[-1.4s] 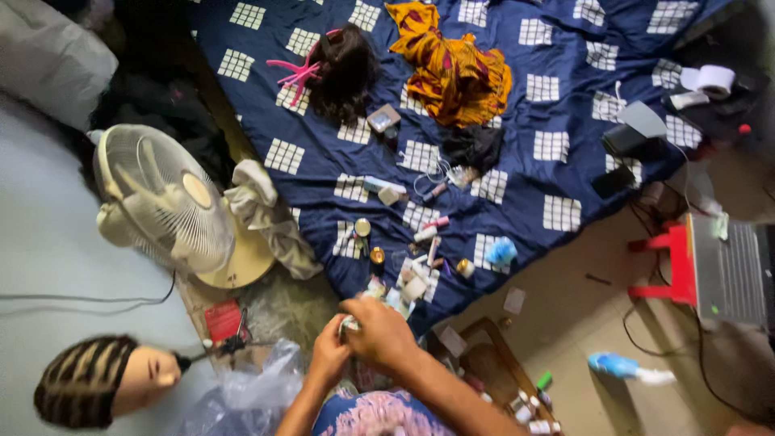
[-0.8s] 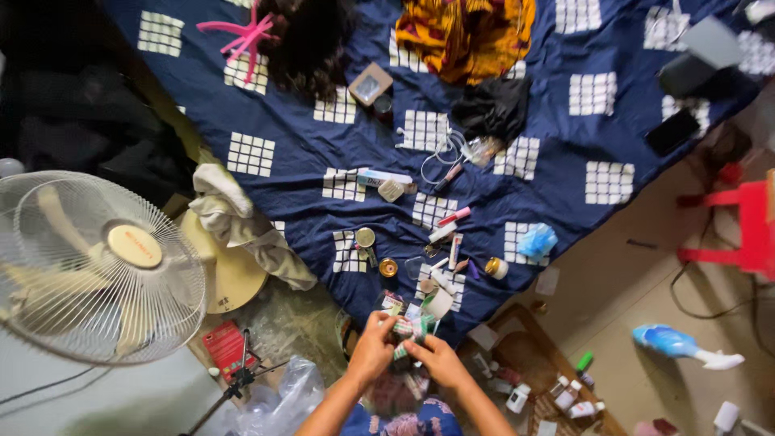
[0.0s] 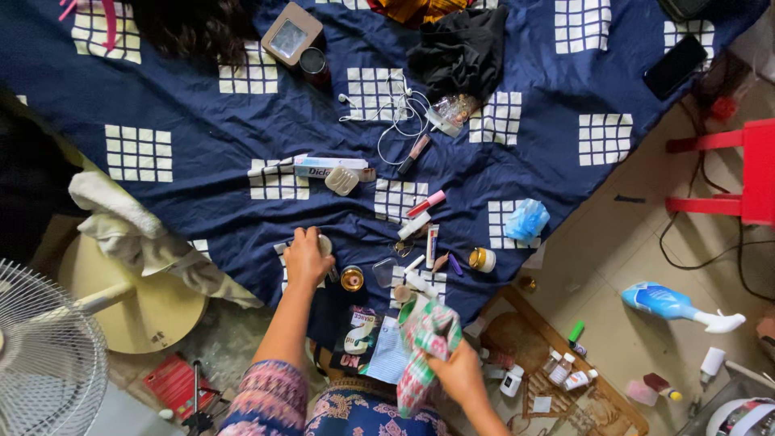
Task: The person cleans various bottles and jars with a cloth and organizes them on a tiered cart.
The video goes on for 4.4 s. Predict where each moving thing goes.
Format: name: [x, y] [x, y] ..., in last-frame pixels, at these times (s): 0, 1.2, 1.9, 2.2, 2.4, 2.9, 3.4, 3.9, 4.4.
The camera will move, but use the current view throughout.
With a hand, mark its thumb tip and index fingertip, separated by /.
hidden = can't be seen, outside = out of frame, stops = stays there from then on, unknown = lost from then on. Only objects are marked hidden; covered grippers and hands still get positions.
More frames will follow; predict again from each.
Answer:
green and red checked cloth: [424, 345] [433, 359] [476, 350] [475, 308] [454, 299] [462, 405] [441, 408] outside outside
dark jar with pale gold lid: [322, 248] [458, 384] [437, 350] [426, 342] [403, 363] outside hidden hidden hidden
small white jar with gold lid: [482, 259] [482, 259] [482, 259] [482, 259] [493, 274] [512, 417] hidden hidden hidden
left hand: [331, 257]/[318, 228] [426, 381]/[415, 315] [387, 350]/[391, 308] [358, 292]/[387, 309] [351, 308]/[386, 326] [454, 399]/[473, 345] outside/[428, 323] unknown
right hand: [426, 354]/[435, 336] [460, 337]/[436, 328] [472, 323]/[494, 335] [480, 279]/[495, 262] [457, 269]/[484, 270] [457, 360]/[445, 362] outside/[514, 424] outside/[355, 394] unknown

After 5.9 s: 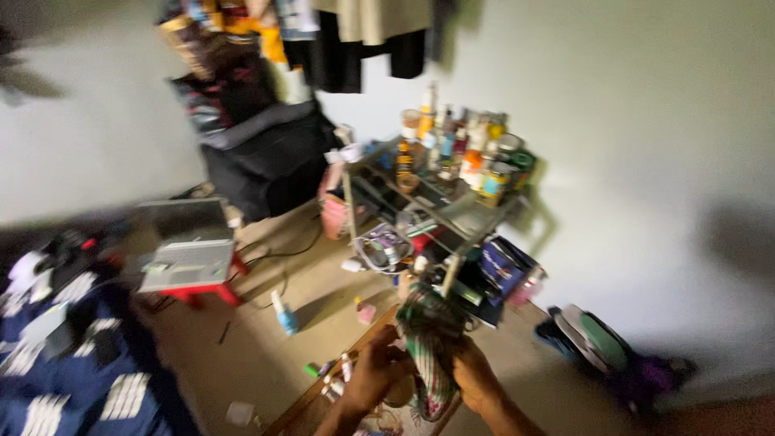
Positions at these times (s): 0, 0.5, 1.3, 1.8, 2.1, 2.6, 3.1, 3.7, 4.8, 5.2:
green and red checked cloth: [430, 345] [478, 300] [460, 239] [469, 246] [476, 247] [476, 246] [479, 236] [463, 252] stops
dark jar with pale gold lid: [398, 390] [442, 309] hidden hidden hidden hidden [443, 229] hidden hidden hidden
small white jar with gold lid: hidden [460, 285] [452, 194] [447, 192] [446, 190] [462, 192] [464, 194] [464, 194] [464, 194] [457, 179]
left hand: [414, 365]/[408, 332] [466, 303]/[466, 270] [458, 199]/[451, 185] [446, 197]/[447, 189] [451, 196]/[443, 181] [464, 198]/[463, 180] [443, 243]/[439, 223] [449, 194]/[447, 184] [462, 202]/[455, 181] [461, 188]/[456, 179]
right hand: [436, 337]/[422, 335] [488, 284]/[477, 285] [471, 241]/[468, 232] [455, 255]/[452, 243] [448, 249]/[443, 238] [445, 260]/[441, 245] [456, 241]/[452, 219] [463, 251]/[465, 236] stops

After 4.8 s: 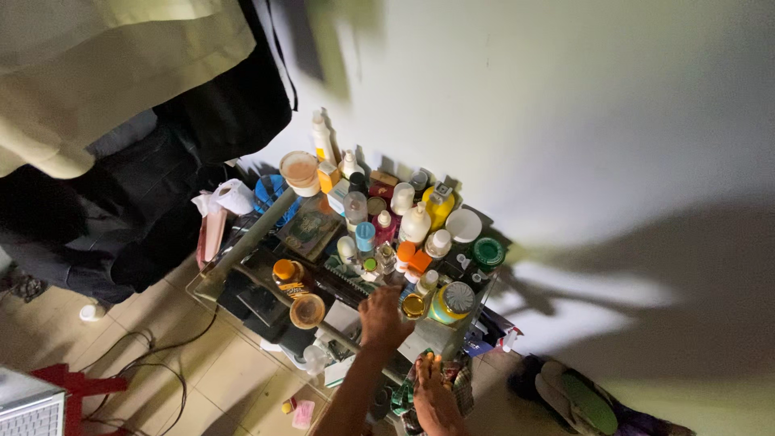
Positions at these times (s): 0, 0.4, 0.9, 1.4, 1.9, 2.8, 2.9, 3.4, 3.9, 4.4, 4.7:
green and red checked cloth: [424, 390] [423, 392] [425, 392] [426, 392] [424, 392] outside outside outside outside outside [426, 402]
small white jar with gold lid: [413, 306] [399, 297] [392, 315] [413, 306] [413, 309] [403, 326] stops
left hand: [412, 324]/[397, 286] [407, 309]/[397, 287] [396, 332]/[391, 298] [417, 318]/[410, 288] [421, 329]/[399, 286] outside outside outside outside [406, 386]/[382, 371] [413, 357]/[378, 334]
right hand: [423, 389]/[422, 361] [420, 389]/[422, 362] [419, 391]/[421, 364] [421, 390]/[422, 361] [424, 390]/[421, 362] outside/[380, 434] outside outside outside [430, 294]/[431, 280] [426, 291]/[426, 290]

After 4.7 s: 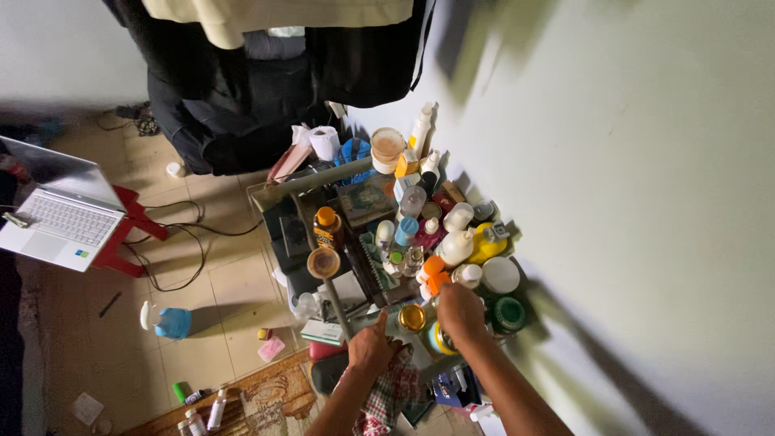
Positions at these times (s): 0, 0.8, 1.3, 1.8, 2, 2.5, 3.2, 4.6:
green and red checked cloth: [390, 390] [394, 381] [350, 410] [335, 421] [313, 433] outside outside [138, 375]
small yellowish bottle with white cap: [445, 294] [442, 293] [405, 332] [394, 344] [394, 325] stops
left hand: [402, 346]/[384, 309] [407, 329]/[390, 306] [337, 380]/[324, 362] [319, 411]/[311, 396] [308, 426]/[307, 409] outside outside [69, 418]/[72, 414]
right hand: [446, 299]/[447, 299] [451, 301]/[460, 287] [416, 326]/[417, 320] [392, 337]/[397, 317] outside/[319, 392] outside outside [104, 367]/[125, 359]

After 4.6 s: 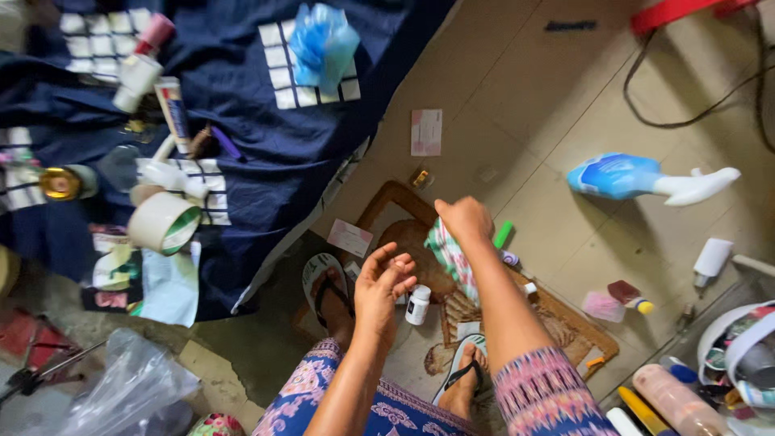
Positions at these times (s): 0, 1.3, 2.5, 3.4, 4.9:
green and red checked cloth: [452, 257] hidden hidden hidden outside
small white jar with gold lid: [421, 178] [463, 361] hidden hidden hidden

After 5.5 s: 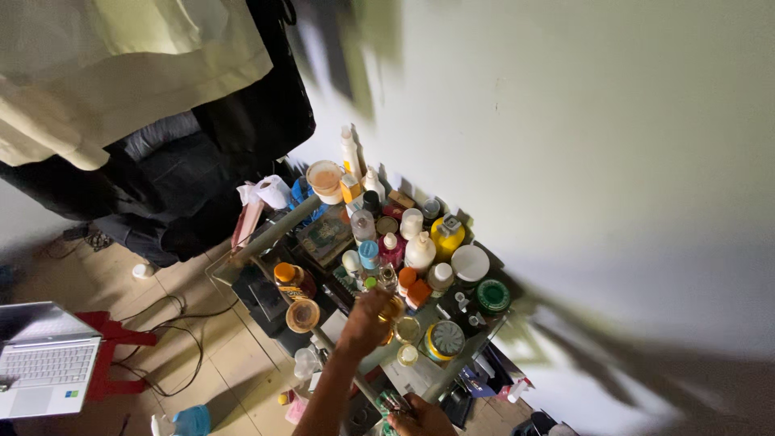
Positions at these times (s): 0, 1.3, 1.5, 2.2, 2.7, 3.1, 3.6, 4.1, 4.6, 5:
green and red checked cloth: [394, 412] outside outside outside outside outside outside outside outside outside
small white jar with gold lid: [390, 310] [364, 366] [364, 366] hidden hidden hidden hidden hidden hidden hidden
left hand: [392, 319]/[398, 296] outside outside outside outside outside outside outside outside outside
right hand: [396, 420]/[398, 415] outside outside outside outside outside outside outside outside outside

